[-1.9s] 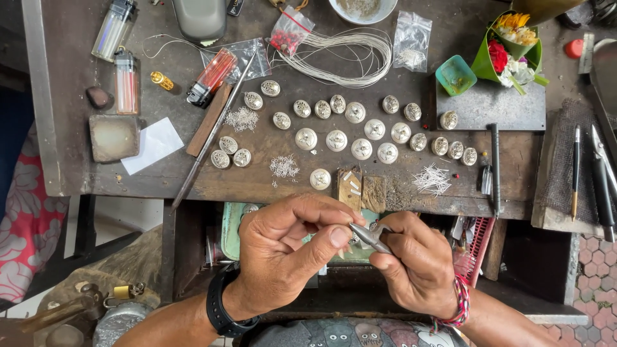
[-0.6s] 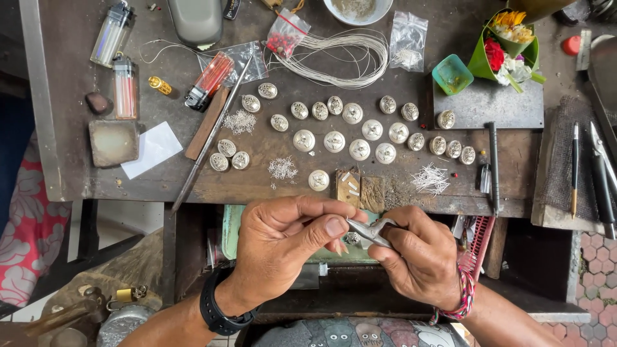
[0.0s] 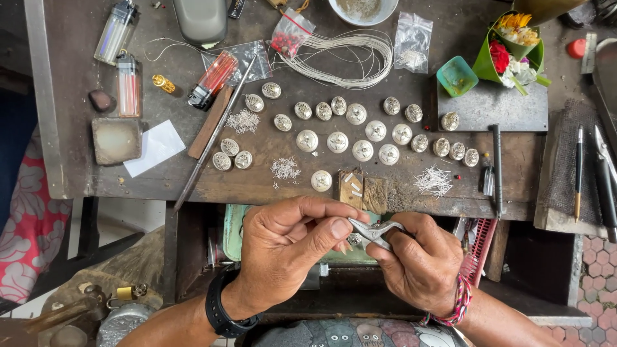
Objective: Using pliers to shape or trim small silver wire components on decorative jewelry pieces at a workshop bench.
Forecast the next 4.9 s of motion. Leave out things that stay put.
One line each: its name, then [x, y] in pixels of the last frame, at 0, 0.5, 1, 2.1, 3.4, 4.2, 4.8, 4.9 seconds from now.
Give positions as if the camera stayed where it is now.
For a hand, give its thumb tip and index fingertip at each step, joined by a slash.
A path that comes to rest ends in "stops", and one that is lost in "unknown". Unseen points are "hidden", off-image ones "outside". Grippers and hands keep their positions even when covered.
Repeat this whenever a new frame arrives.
steel needle-nose pliers: [372, 234] [375, 236] [393, 234] [381, 233] [374, 238] [374, 237] [366, 229] [366, 229]
left hand: [346, 225]/[354, 217] [344, 220]/[348, 217] [357, 219]/[371, 216] [359, 226]/[362, 214] [348, 217]/[360, 218] [350, 218]/[359, 217] [341, 209]/[346, 209] [339, 208]/[346, 209]
right hand: [374, 249]/[390, 239] [399, 256]/[397, 256] [419, 252]/[431, 255] [402, 251]/[404, 254] [390, 258]/[397, 260] [389, 256]/[391, 256] [380, 247]/[385, 247] [379, 248]/[384, 247]

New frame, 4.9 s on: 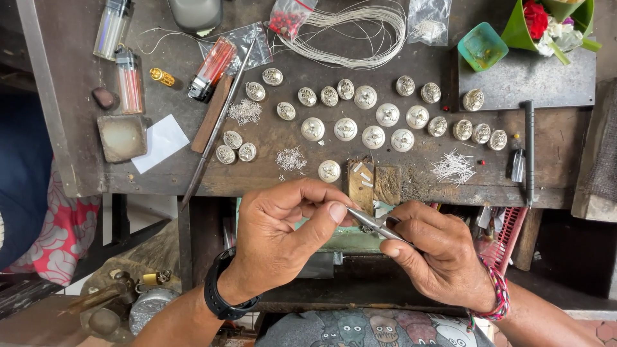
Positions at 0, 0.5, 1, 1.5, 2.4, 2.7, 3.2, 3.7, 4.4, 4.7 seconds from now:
steel needle-nose pliers: [374, 225] [373, 225] [371, 231] [371, 230] [374, 234] [373, 233] [369, 235] [367, 238] [383, 228] [384, 223]
left hand: [340, 208]/[348, 207] [337, 202]/[343, 207] [337, 202]/[349, 208] [336, 204]/[349, 210] [338, 204]/[343, 205] [337, 205]/[342, 206] [332, 206]/[336, 202] [334, 208]/[338, 203] [346, 210]/[353, 203] [353, 211]/[359, 206]
right hand: [387, 246]/[394, 243] [393, 249]/[397, 257] [393, 252]/[377, 274] [395, 250]/[397, 274] [404, 251]/[413, 281] [400, 253]/[413, 282] [392, 258]/[407, 275] [385, 263]/[387, 285] [401, 253]/[404, 243] [398, 244]/[403, 229]

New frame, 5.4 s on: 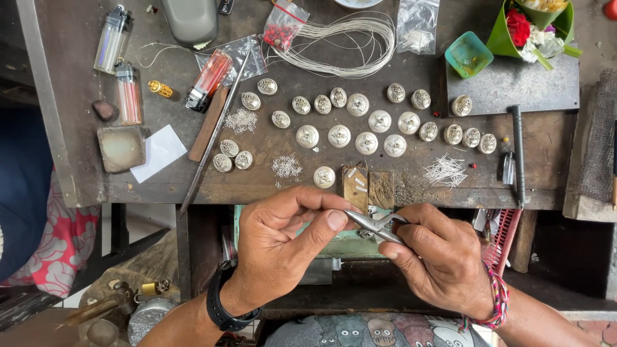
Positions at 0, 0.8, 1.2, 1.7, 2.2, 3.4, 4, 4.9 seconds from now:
small silver wire link: [345, 210] [349, 210] [344, 208] [341, 211] [350, 223] [348, 225] [341, 209] [262, 189]
left hand: [341, 215]/[346, 211] [338, 213]/[343, 209] [336, 210]/[340, 208] [335, 209]/[338, 209] [345, 220]/[359, 211] [347, 219]/[354, 216] [331, 205]/[326, 186] [249, 189]/[251, 187]
right hand: [388, 246]/[398, 240] [396, 245]/[399, 256] [389, 243]/[394, 245] [386, 245]/[396, 242] [407, 251]/[402, 261] [401, 253]/[415, 263] [384, 243]/[398, 242] [383, 238]/[397, 243]

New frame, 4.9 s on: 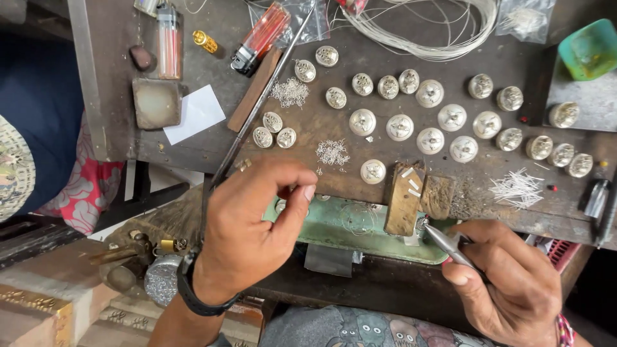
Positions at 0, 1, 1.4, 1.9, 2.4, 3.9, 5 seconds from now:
steel needle-nose pliers: [447, 246] [469, 245] [465, 242] [465, 245] [466, 247] [453, 246] outside
small silver wire link: [315, 183] [303, 164] [313, 164] [313, 164] [313, 164] hidden hidden
left hand: [305, 185]/[310, 183] [281, 172]/[291, 163] [280, 169]/[293, 169] [288, 172]/[299, 162] [292, 171]/[303, 161] [308, 178]/[313, 163] [458, 249]/[466, 232]
right hand: [452, 266]/[461, 271] [461, 245]/[443, 248] [451, 246]/[440, 243] [451, 249]/[442, 244] [458, 247]/[443, 245] [447, 257]/[447, 248] [610, 208]/outside

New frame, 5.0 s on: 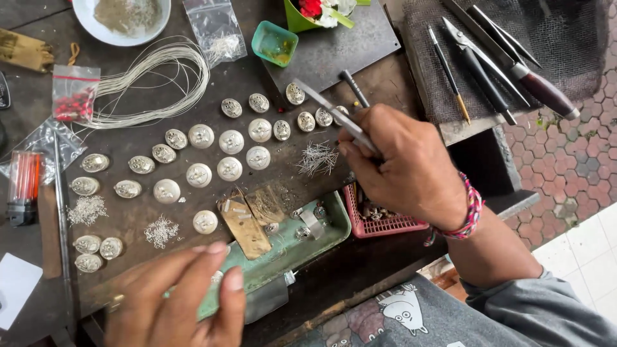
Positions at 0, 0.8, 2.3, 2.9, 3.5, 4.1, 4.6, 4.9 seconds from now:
steel needle-nose pliers: [343, 120] [325, 133] [293, 229] [233, 291] [237, 291] [235, 292] [250, 268] [225, 287]
thin silver wire pin: hidden hidden [242, 278] [186, 289] [190, 291] [190, 299] [201, 281] [185, 293]
left hand: [230, 263]/[222, 248] [253, 259]/[254, 244] [212, 287]/[221, 280] [154, 307]/[157, 301] [154, 311]/[161, 302] [156, 318]/[160, 309] [159, 309]/[159, 303] [155, 309]/[165, 299]
right hand: [343, 145]/[360, 142] [328, 158]/[340, 154] [269, 278]/[305, 262] [238, 297]/[276, 301] [242, 298]/[278, 303] [237, 318]/[266, 299] [251, 292]/[270, 263] [229, 309]/[265, 312]

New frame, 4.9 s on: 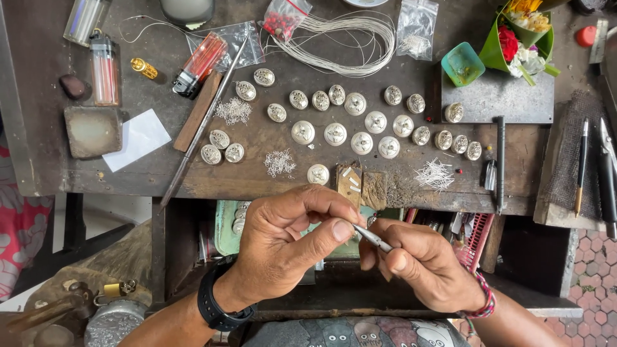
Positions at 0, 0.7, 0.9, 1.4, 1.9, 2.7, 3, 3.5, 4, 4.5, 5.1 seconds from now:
steel needle-nose pliers: [374, 239] [375, 240] [374, 236] [373, 230] [377, 237] [375, 230] [373, 230] [385, 235] [390, 236] [384, 236] [375, 235]
left hand: [348, 225]/[354, 222] [349, 225]/[352, 220] [349, 225]/[354, 218] [346, 220]/[349, 215] [352, 224]/[356, 219] [351, 222]/[361, 210] [349, 219]/[356, 211] [354, 225]/[360, 222] [359, 230]/[370, 221] [359, 230]/[365, 215] [356, 223]/[359, 213]
right hand: [397, 259]/[389, 279] [387, 261]/[391, 265] [383, 257]/[387, 249] [375, 247]/[391, 234] [405, 253]/[417, 273] [379, 249]/[387, 236] [381, 249]/[388, 242] [407, 252]/[423, 251] [422, 252]/[433, 256] [405, 252]/[407, 258] [392, 253]/[400, 259]

